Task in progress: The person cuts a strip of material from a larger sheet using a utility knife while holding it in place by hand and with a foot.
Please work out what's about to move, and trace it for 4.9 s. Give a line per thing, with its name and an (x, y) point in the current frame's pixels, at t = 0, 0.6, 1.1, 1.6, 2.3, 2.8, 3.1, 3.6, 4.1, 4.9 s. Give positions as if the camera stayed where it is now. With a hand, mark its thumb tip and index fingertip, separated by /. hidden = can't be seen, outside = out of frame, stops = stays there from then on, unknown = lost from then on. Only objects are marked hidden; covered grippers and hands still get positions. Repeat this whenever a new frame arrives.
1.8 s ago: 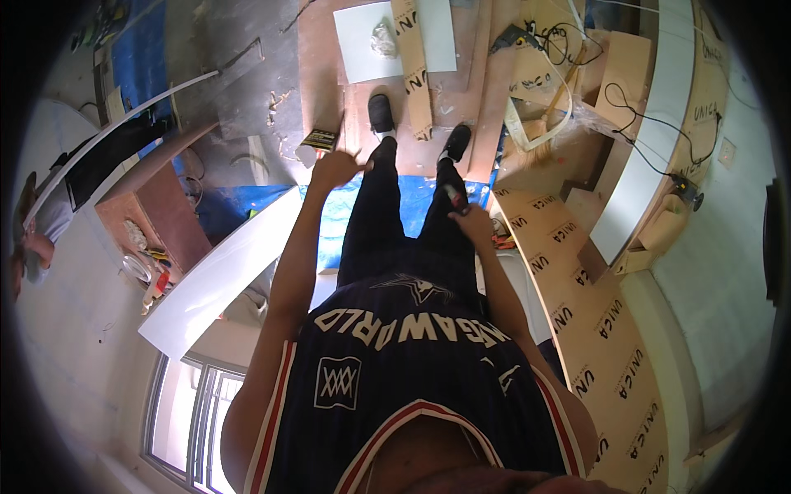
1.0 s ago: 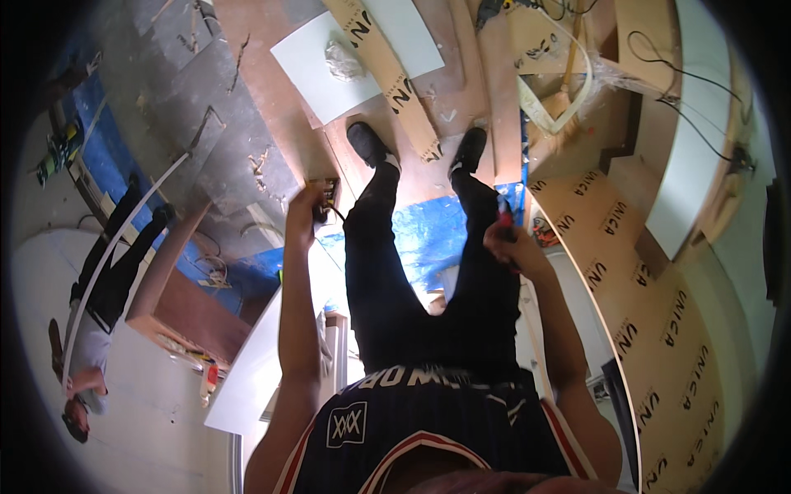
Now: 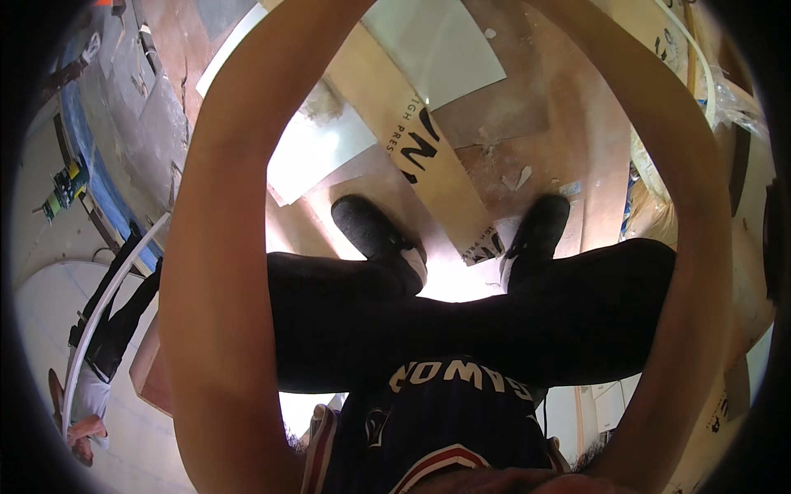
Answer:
red and black utility knife: hidden hidden hidden (496, 169) (477, 204) (476, 206) (478, 205) (479, 203) stops
long tan laminate strip with black lettering: (379, 89) (353, 81) (361, 88) (365, 88) (366, 97) (367, 97) (366, 99) (366, 92) (363, 88) (372, 90)
left hand: outside outside outside outside/(264, 5) (344, 18)/(296, 1) (347, 20)/(297, 3) (349, 17)/outside (349, 15)/outside (347, 15)/outside (347, 12)/outside
right hand: outside outside outside (486, 176)/(484, 158) (470, 223)/(467, 192) (468, 224)/(464, 191) (469, 222)/(466, 192) stops

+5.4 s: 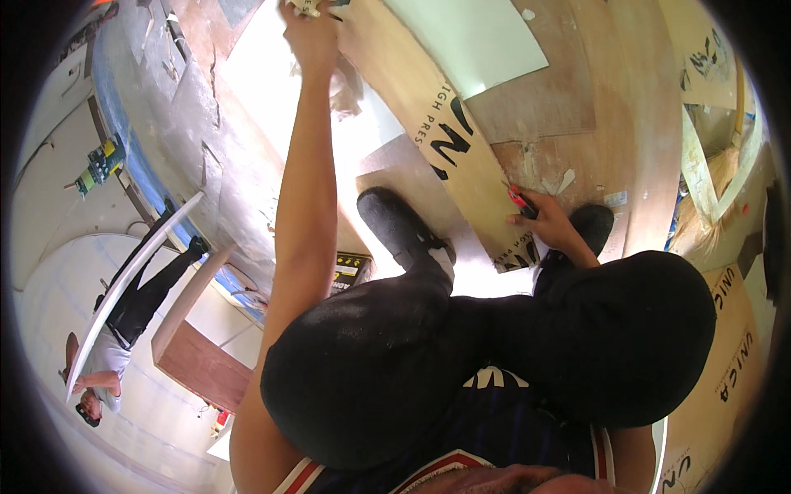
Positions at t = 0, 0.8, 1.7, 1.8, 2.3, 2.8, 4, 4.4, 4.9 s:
left hand: outside outside outside/(301, 3) outside/(305, 4) (262, 7)/(272, 14) outside/(314, 9) (364, 13)/(318, 7) (368, 13)/(318, 8) (374, 13)/outside

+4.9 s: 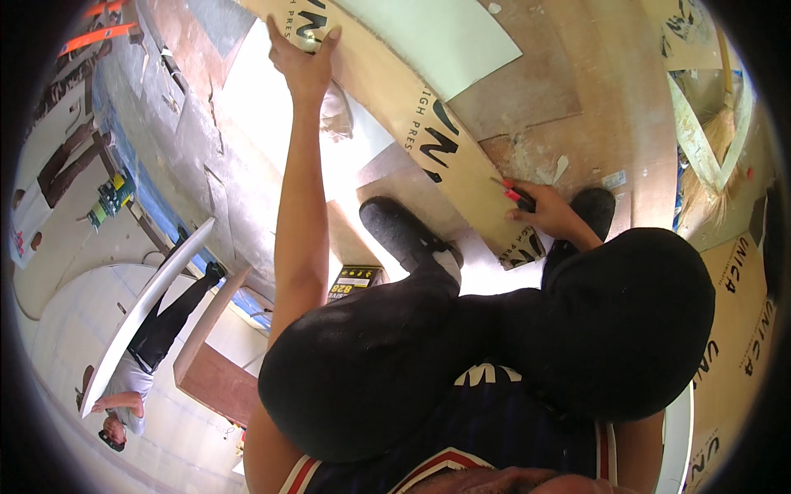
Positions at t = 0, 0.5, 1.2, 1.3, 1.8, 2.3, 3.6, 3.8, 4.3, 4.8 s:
red and black utility knife: (518, 198) (487, 47) (555, 56) outside (664, 402) (528, 454) (516, 442) (545, 447) (663, 403) (679, 150)
long tan laminate strip with black lettering: (378, 80) (387, 84) (395, 56) (389, 50) (335, 7) (254, 3) (262, 11) stops
left hand: (347, 30)/(284, 20) (355, 46)/outside (339, 5)/outside (331, 6)/outside outside (207, 15)/outside (422, 433)/(433, 428) (466, 452)/(470, 444) (170, 400)/(183, 403) (60, 224)/(72, 226)
right hand: (511, 218)/(506, 181) (469, 52)/(476, 45) (543, 33)/(538, 57) outside (577, 389)/(606, 393) (482, 461)/(503, 445) (505, 469)/(517, 461) (528, 472)/(534, 467) (686, 376)/(684, 362) (689, 135)/(689, 129)

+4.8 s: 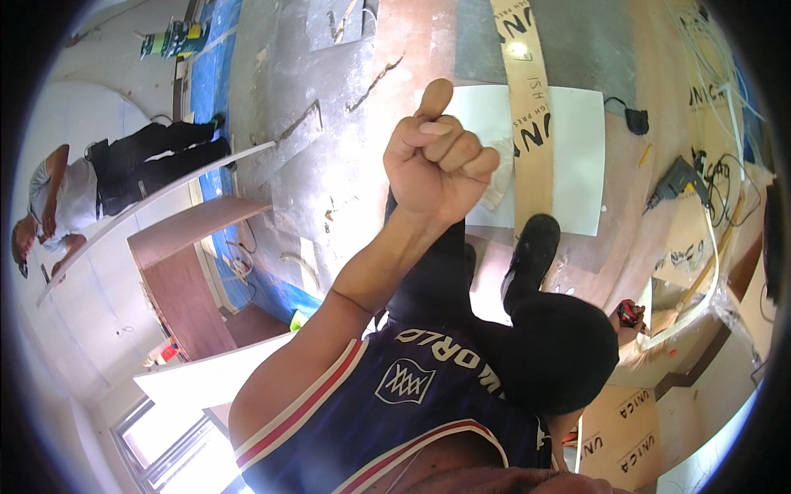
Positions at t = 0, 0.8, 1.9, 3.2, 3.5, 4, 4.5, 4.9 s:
red and black utility knife: (630, 315) (625, 281) (608, 285) (584, 189) (597, 191) stops
long tan laminate strip with black lettering: (529, 105) (529, 105) (529, 105) (518, 121) (522, 122) stops
left hand: (430, 123)/(415, 130) (421, 134)/(414, 113) (439, 90)/(451, 69) (521, 98)/(494, 72) (519, 96)/(501, 70) (547, 99)/(515, 52) stops
right hand: (640, 310)/(642, 308) (638, 273)/(640, 267) (620, 274)/(627, 271) (567, 195)/(589, 188) (572, 196)/(603, 186) stops

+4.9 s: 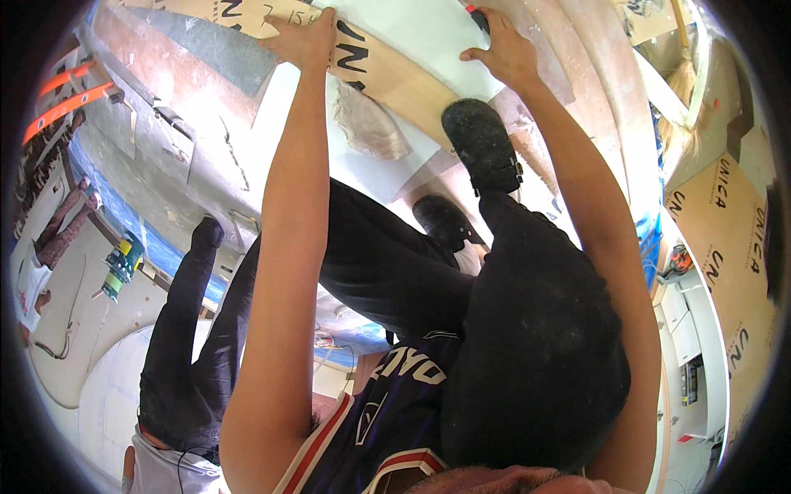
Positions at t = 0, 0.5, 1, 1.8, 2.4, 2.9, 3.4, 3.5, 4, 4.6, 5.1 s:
red and black utility knife: (478, 19) (478, 19) (479, 19) (477, 17) (476, 17) (564, 106) (530, 145) (530, 149) (521, 143) stops
left hand: (332, 13)/(265, 22) (330, 15)/(263, 25) (332, 14)/(264, 25) (334, 13)/(264, 26) (402, 70)/(336, 29) (397, 68)/(338, 23) (395, 73)/(331, 24) stops
right hand: (465, 53)/(482, 11) (465, 54)/(481, 10) (465, 52)/(481, 10) (465, 52)/(482, 9) (467, 49)/(483, 10) (547, 115)/(549, 93) (520, 162)/(519, 150) (519, 164)/(518, 153) (514, 158)/(516, 146) (515, 159)/(519, 154) (517, 158)/(521, 151)

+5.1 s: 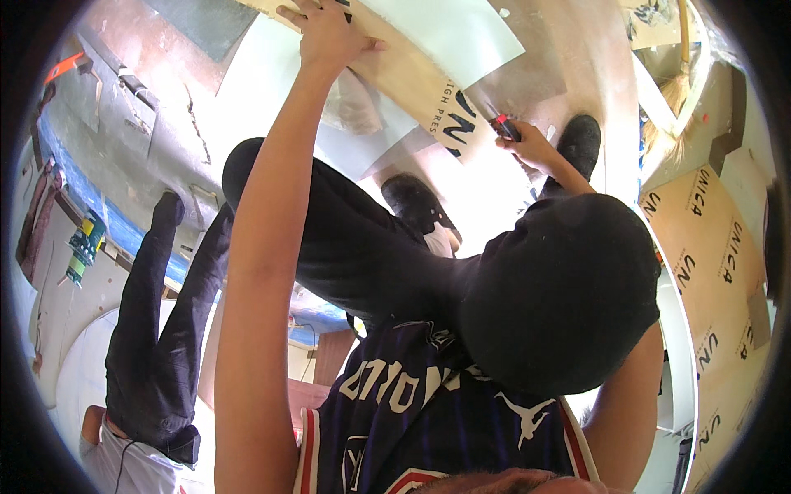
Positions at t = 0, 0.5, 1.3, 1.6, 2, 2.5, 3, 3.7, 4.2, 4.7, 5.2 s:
red and black utility knife: (506, 127) (505, 128) (530, 97) (431, 55) (432, 32) (409, 38) (406, 44) (408, 45) (410, 48) (415, 49) (418, 53)
long tan laminate strip with black lettering: (329, 15) (322, 13) outside (316, 3) (317, 3) stops
left hand: (377, 40)/outside (379, 42)/outside (384, 35)/outside (376, 39)/outside (369, 38)/outside (357, 35)/outside stops
right hand: (497, 142)/(501, 135) (496, 143)/(501, 137) (517, 107)/(523, 94) (429, 77)/(436, 65) (432, 47)/(448, 47) (415, 52)/(429, 47) (412, 60)/(424, 49) (417, 60)/(429, 55) (420, 62)/(431, 56) (422, 61)/(435, 58) (426, 64)/(438, 60)

